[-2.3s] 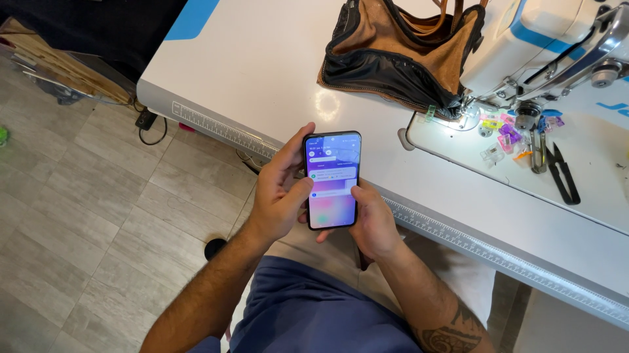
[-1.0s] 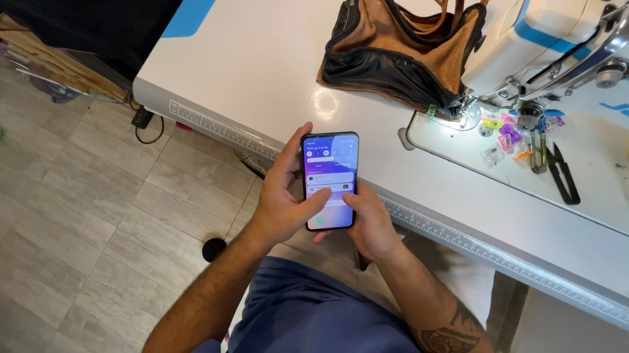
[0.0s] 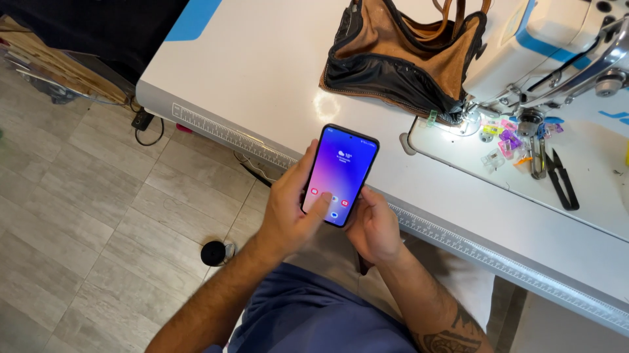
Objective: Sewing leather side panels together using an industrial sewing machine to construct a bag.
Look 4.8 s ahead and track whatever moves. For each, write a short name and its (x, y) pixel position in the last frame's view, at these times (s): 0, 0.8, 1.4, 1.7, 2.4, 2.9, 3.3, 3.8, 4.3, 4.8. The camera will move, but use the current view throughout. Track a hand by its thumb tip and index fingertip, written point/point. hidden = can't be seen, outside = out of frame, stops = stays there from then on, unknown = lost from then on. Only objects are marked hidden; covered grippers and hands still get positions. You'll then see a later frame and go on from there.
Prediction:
black smartphone: (339, 176) outside hidden hidden hidden hidden hidden hidden hidden hidden
brown leather bag with black lining: (403, 59) (403, 59) (403, 59) (403, 59) (395, 71) (392, 70) (386, 74) (386, 75) (378, 85) (377, 91)
left hand: (325, 193)/(316, 141) (160, 19)/outside unknown
right hand: (367, 183)/(336, 184) (385, 181)/(368, 156) (370, 165)/(373, 144) (421, 173)/(431, 154) (432, 159)/(456, 118) (423, 157)/(453, 115) (422, 152)/(454, 114) (420, 153)/(454, 116) (424, 153)/(456, 119) (428, 154)/(456, 122)

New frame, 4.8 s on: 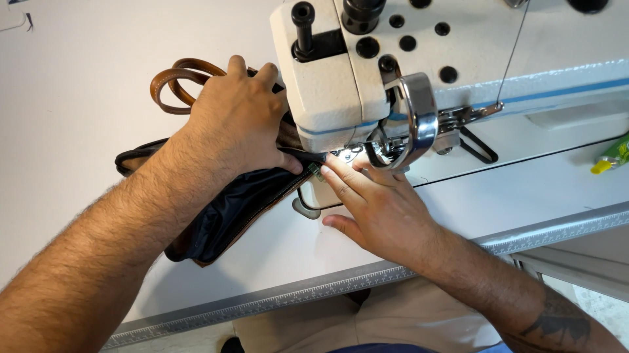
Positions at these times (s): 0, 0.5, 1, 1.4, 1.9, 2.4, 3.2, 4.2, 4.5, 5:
brown leather bag with black lining: (231, 176) (239, 191) (265, 222) (272, 232) (274, 229) (304, 242) (306, 243) (307, 241) (307, 240) (302, 238)
small green sewing clip: (314, 169) (316, 167) (319, 169) (322, 171) (327, 173) hidden hidden (342, 163) stops
left hand: (306, 173)/(273, 109) (311, 175)/(276, 103) (307, 189)/(253, 145) (307, 202)/(257, 172) (320, 166)/(282, 152) (305, 163)/(288, 151) (316, 181)/(303, 166) (318, 174)/(303, 157) (317, 173)/(299, 154) (311, 173)/(301, 147)
right hand: (323, 221)/(326, 169) (325, 218)/(327, 168) (330, 211)/(332, 168) (330, 209)/(333, 170) (339, 202)/(331, 177) (352, 191)/(343, 177) (352, 204)/(338, 188) (353, 208)/(344, 194) stops

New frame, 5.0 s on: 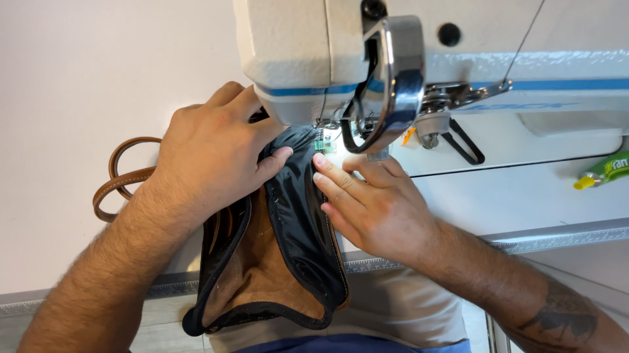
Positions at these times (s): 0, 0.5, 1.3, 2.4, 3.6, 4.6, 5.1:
left hand: (284, 152)/(277, 122) (284, 149)/(273, 121) (285, 144)/(281, 109) (280, 177)/(286, 133) (283, 178)/(285, 123) (281, 166)/(274, 112) (280, 162)/(272, 108)
right hand: (323, 200)/(317, 175) (321, 202)/(315, 174) (321, 195)/(316, 165) (337, 175)/(329, 152) (323, 216)/(318, 192) (329, 214)/(320, 185) (328, 210)/(319, 182)

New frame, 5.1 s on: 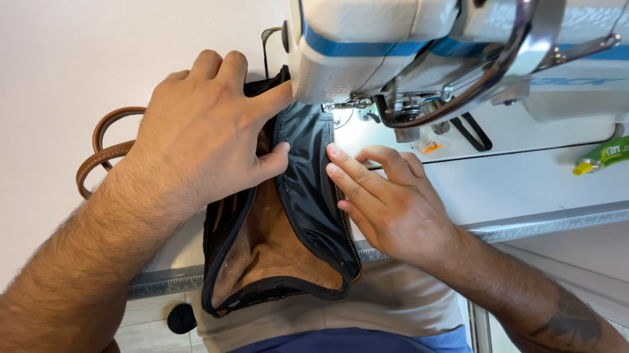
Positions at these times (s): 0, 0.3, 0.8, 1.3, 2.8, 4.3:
brown leather bag with black lining: (277, 196) (278, 194) (275, 185) (276, 177) (261, 144) (250, 133)
left hand: (289, 145)/(280, 87) (289, 141)/(279, 83) (249, 108)/(231, 73) (242, 88)/(201, 85) (225, 54)/(189, 10) (312, 212)/(320, 192)
right hand: (339, 196)/(332, 166) (339, 192)/(331, 163) (338, 187)/(329, 158) (339, 180)/(330, 152) (348, 178)/(348, 171) (337, 179)/(335, 153)

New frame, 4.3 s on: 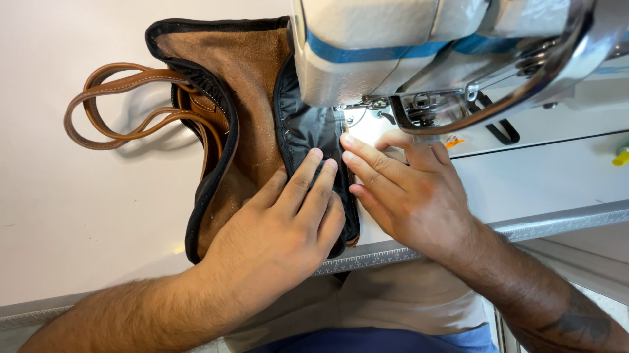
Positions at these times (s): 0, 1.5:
brown leather bag with black lining: (258, 137) (258, 119)
left hand: (323, 216)/(331, 195) (322, 194)/(328, 182)
right hand: (349, 180)/(346, 154) (357, 167)/(348, 140)

